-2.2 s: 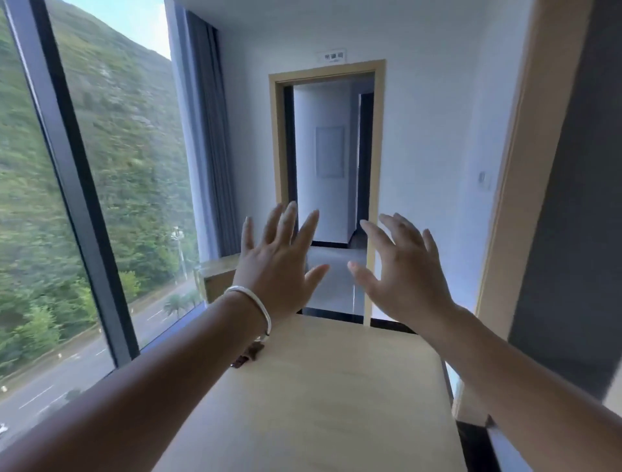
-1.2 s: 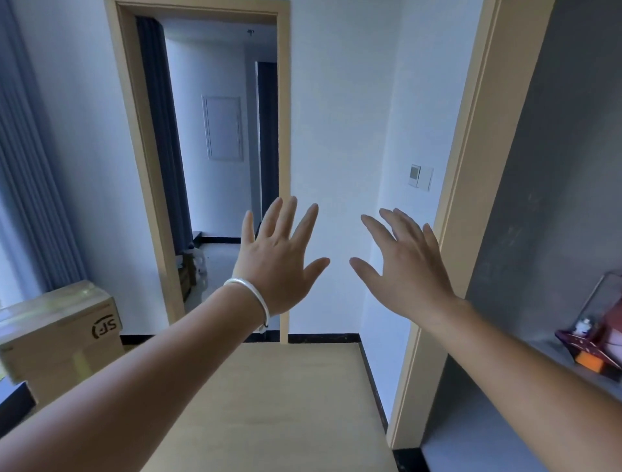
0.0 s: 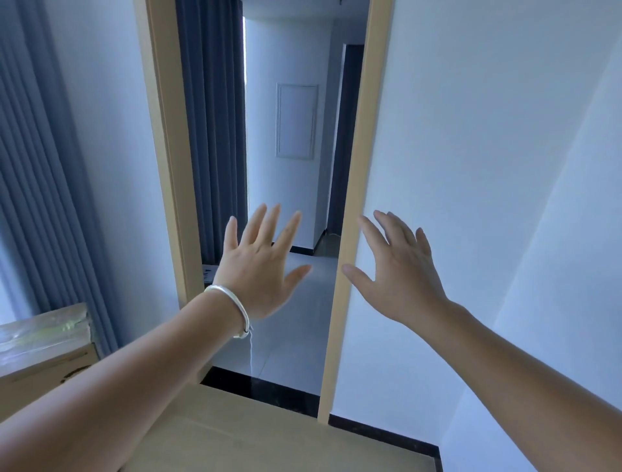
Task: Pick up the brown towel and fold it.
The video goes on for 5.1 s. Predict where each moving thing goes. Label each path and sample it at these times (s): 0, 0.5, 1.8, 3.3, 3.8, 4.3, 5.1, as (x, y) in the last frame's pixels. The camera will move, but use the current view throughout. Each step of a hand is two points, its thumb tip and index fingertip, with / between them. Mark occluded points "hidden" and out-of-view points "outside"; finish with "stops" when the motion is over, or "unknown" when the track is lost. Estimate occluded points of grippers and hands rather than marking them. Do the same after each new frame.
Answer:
left hand: (308, 260)/(295, 206) (227, 224)/(213, 192) outside outside outside outside outside
right hand: (347, 261)/(363, 212) (250, 227)/(258, 197) (20, 361)/(2, 346) outside outside outside outside

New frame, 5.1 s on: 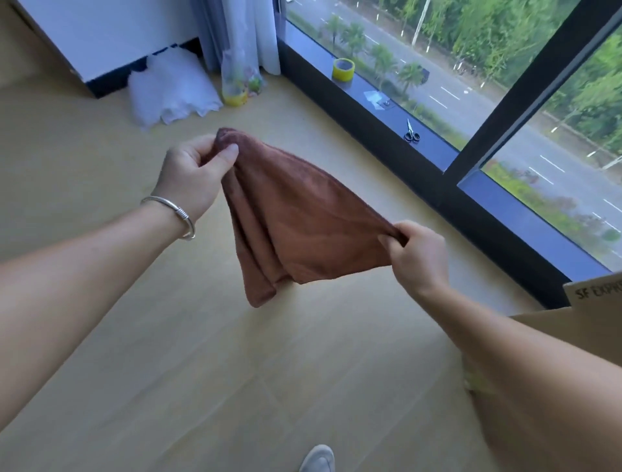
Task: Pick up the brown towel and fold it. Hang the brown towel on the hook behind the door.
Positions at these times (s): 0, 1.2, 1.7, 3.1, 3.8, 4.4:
brown towel: (296, 222) (328, 434) (318, 402) (302, 331) (298, 346) outside
left hand: (236, 147)/(244, 154) outside (256, 371)/(258, 374) (285, 390)/(285, 376) (263, 386)/(271, 383) outside
right hand: (385, 234)/(383, 242) outside (351, 343)/(347, 343) (331, 378)/(322, 358) (336, 360)/(332, 358) outside

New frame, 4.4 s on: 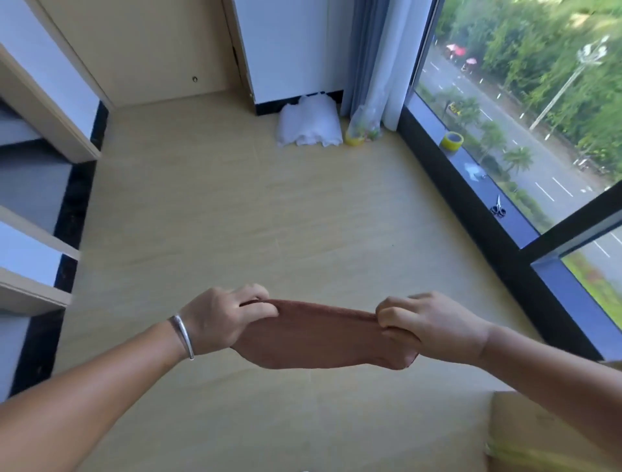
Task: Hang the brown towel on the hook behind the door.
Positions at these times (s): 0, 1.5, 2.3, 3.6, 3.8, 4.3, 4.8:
brown towel: (323, 336) hidden hidden outside outside outside outside

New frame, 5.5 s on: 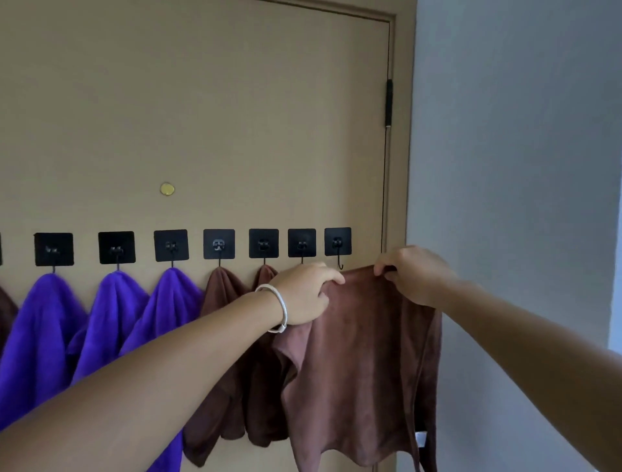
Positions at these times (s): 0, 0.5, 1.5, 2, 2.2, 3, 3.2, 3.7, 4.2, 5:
brown towel: (360, 365) (360, 336) (344, 344) (353, 337) (348, 337) (366, 350) (358, 346) (354, 330) stops
left hand: (321, 291)/(345, 278) (324, 268)/(340, 255) (342, 294)/(332, 284) (351, 300)/(349, 279) (345, 303)/(348, 276) (349, 331)/(349, 296) (333, 334)/(342, 297) (305, 318)/(288, 294) (311, 338)/(308, 314) (248, 356)/(251, 321)
right hand: (390, 269)/(375, 273) (378, 253)/(364, 255) (362, 299)/(363, 282) (369, 300)/(358, 291) (371, 300)/(361, 289) (359, 316)/(354, 314) (350, 323)/(354, 310) (326, 294)/(322, 284) (321, 324)/(318, 303) (293, 353)/(289, 338)

